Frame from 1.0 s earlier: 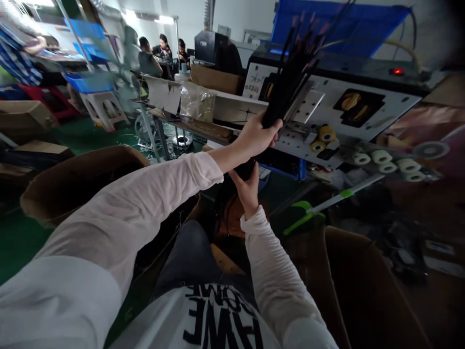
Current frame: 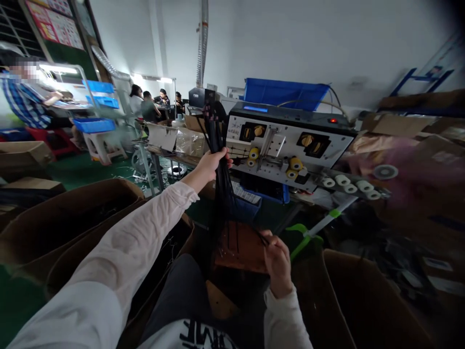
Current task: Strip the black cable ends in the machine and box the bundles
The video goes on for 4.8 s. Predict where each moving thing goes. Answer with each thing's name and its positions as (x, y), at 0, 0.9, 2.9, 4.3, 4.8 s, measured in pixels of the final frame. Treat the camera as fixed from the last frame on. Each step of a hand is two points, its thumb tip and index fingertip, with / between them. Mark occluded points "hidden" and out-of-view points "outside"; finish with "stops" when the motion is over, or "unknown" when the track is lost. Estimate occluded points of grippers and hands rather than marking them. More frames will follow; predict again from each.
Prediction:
bundle of black cables: (222, 179) (226, 229) (275, 174) (195, 201) (213, 283)
left hand: (229, 148)/(227, 152) (235, 209)/(236, 211) (291, 149)/(294, 150) (205, 182)/(201, 185) (157, 254)/(156, 254)
right hand: (271, 245)/(271, 251) (237, 244)/(234, 245) (236, 228)/(237, 228) (249, 241)/(248, 237) (256, 261)/(257, 267)

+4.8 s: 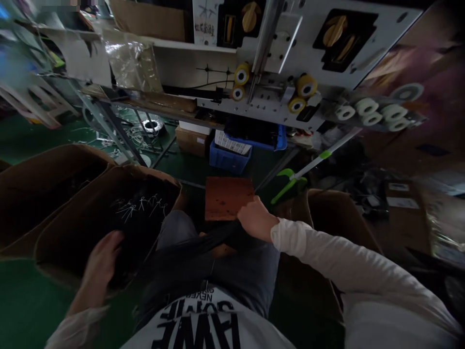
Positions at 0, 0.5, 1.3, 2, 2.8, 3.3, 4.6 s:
bundle of black cables: (200, 247) (222, 218) (219, 209) (224, 215) (226, 213) (225, 208) (227, 123)
left hand: (126, 232)/(130, 229) (239, 217)/(235, 217) (234, 211)/(231, 212) (235, 212)/(233, 207) (237, 213)/(235, 207) (237, 210)/(236, 208) (266, 69)/(258, 76)
right hand: (246, 218)/(247, 224) (236, 206)/(230, 188) (232, 194)/(231, 173) (239, 198)/(236, 201) (243, 197)/(235, 198) (244, 199)/(242, 200) (187, 191)/(192, 185)

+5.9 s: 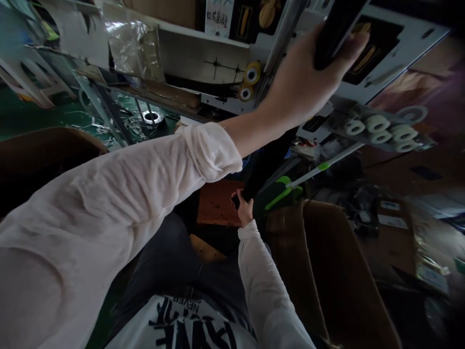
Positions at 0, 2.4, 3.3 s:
bundle of black cables: (291, 126) (189, 263) (209, 220)
left hand: (363, 44)/(352, 51) (61, 266)/(78, 253) (221, 230)/(214, 232)
right hand: (239, 192)/(236, 194) (243, 235)/(241, 241) (212, 226)/(196, 197)

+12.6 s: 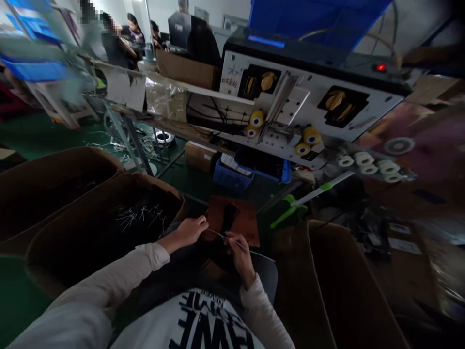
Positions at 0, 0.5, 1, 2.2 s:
white twist tie: (225, 238) (221, 233) (222, 240) (219, 248)
left hand: (205, 229)/(206, 230) (220, 235)/(221, 232) (220, 237)/(219, 239) (219, 268)/(221, 250)
right hand: (231, 239)/(231, 243) (222, 237)/(220, 238) (223, 238)/(221, 237) (229, 226)/(229, 225)

